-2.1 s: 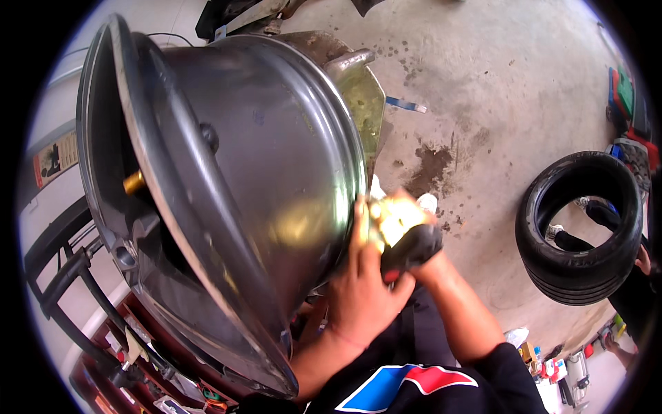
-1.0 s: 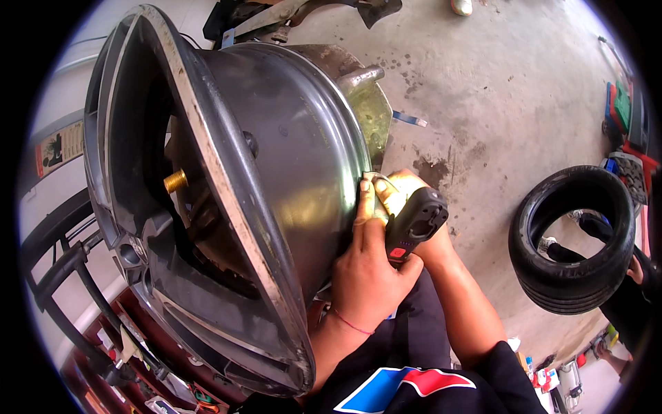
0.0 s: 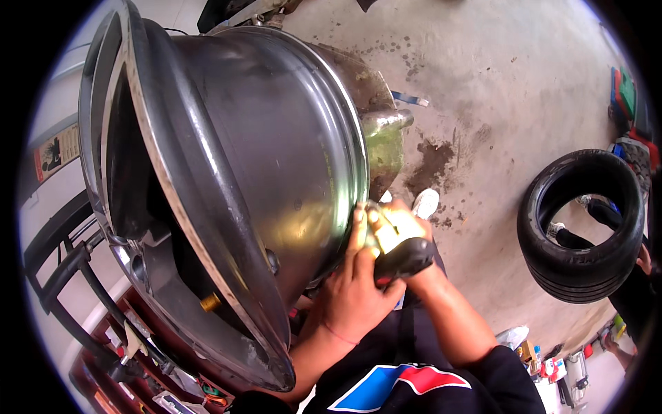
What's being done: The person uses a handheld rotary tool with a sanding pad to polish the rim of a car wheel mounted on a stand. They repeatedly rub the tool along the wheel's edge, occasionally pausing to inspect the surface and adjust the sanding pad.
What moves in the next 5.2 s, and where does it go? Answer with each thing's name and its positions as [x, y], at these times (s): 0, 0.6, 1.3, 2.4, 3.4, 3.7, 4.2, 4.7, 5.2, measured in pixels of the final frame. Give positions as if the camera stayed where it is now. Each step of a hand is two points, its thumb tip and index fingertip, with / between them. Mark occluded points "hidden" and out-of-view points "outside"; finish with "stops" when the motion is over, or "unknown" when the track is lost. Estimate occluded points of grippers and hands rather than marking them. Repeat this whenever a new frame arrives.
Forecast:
black handheld work light: [403, 261] [406, 230] [425, 214] [396, 305] [395, 277] [393, 283] [391, 283] [402, 269] [418, 214]
folded sanding pad: [375, 217] [376, 191] [391, 172] [379, 264] [364, 236] [374, 234] [372, 236] [377, 225] [380, 174]
left hand: [398, 268]/[374, 240] [406, 253]/[375, 212] [414, 249]/[388, 204] [383, 296]/[375, 283] [383, 280]/[366, 263] [377, 291]/[363, 265] [378, 291]/[363, 269] [390, 276]/[371, 246] [404, 246]/[379, 211]
right hand: [369, 224]/[371, 213] [371, 207]/[374, 202] [392, 189]/[399, 174] [395, 269]/[382, 249] [375, 224]/[366, 225] [372, 238]/[370, 238] [367, 240]/[367, 228] [368, 222]/[373, 218] [374, 183]/[377, 183]

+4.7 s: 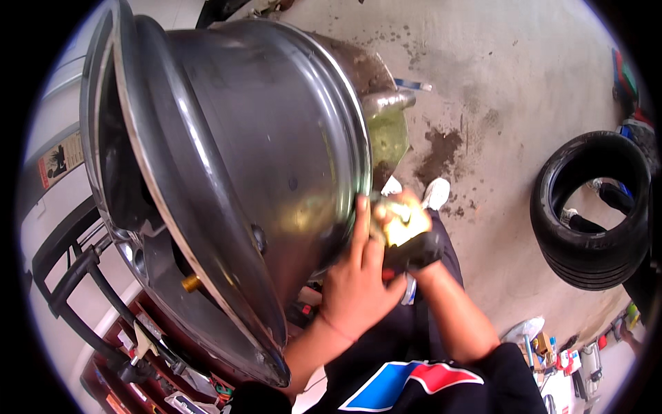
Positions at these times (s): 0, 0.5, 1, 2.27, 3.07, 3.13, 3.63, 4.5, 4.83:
black handheld work light: [412, 255] [426, 195] [429, 181] [435, 212] [441, 203] [439, 255] [424, 324] [441, 227] [445, 219]
folded sanding pad: [384, 210] [383, 156] [387, 146] [397, 177] [395, 152] [404, 160] [415, 205] [388, 175] [394, 175]
left hand: [400, 264]/[379, 231] [413, 230]/[385, 193] [420, 221]/[386, 181] [423, 238]/[394, 215] [433, 229]/[401, 197] [436, 256]/[401, 228] [425, 289]/[391, 272] [418, 245]/[397, 218] [423, 241]/[399, 214]
right hand: [375, 206]/[380, 203] [378, 165]/[382, 166] [378, 156]/[383, 159] [376, 198]/[384, 180] [399, 135]/[402, 132] [409, 153]/[410, 146] [408, 208]/[413, 200] [392, 178]/[397, 149] [384, 193]/[386, 170]

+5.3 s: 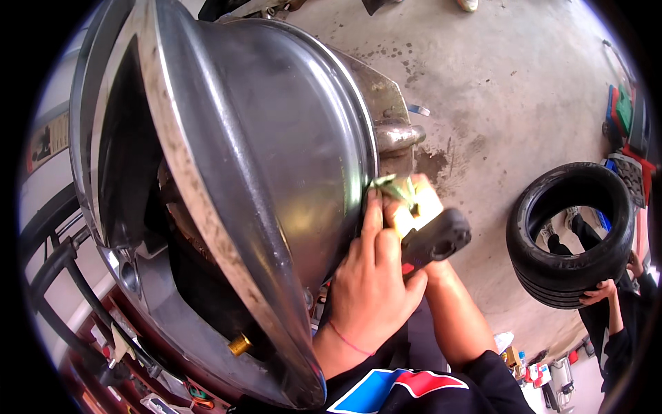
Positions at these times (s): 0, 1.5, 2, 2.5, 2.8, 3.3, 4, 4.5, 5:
black handheld work light: [434, 240] [427, 232] [433, 217] [422, 199] [426, 192] [430, 209] [377, 274] [393, 263] [425, 300]
folded sanding pad: [394, 190] [391, 179] [397, 167] [384, 150] [393, 140] [398, 157] [445, 261] [451, 299] [464, 284]
left hand: [414, 263]/[393, 236] [421, 252]/[391, 229] [430, 237]/[397, 210] [427, 236]/[397, 209] [428, 232]/[395, 193] [425, 239]/[392, 193] [411, 301]/[404, 280] [429, 300]/[418, 274] [429, 302]/[424, 280]
right hand: [378, 209]/[378, 203] [382, 188]/[386, 173] [385, 179]/[388, 167] [383, 171]/[385, 160] [381, 168]/[384, 151] [381, 178]/[385, 155] [440, 268]/[447, 243] [443, 327]/[459, 294] [480, 290]/[490, 257]

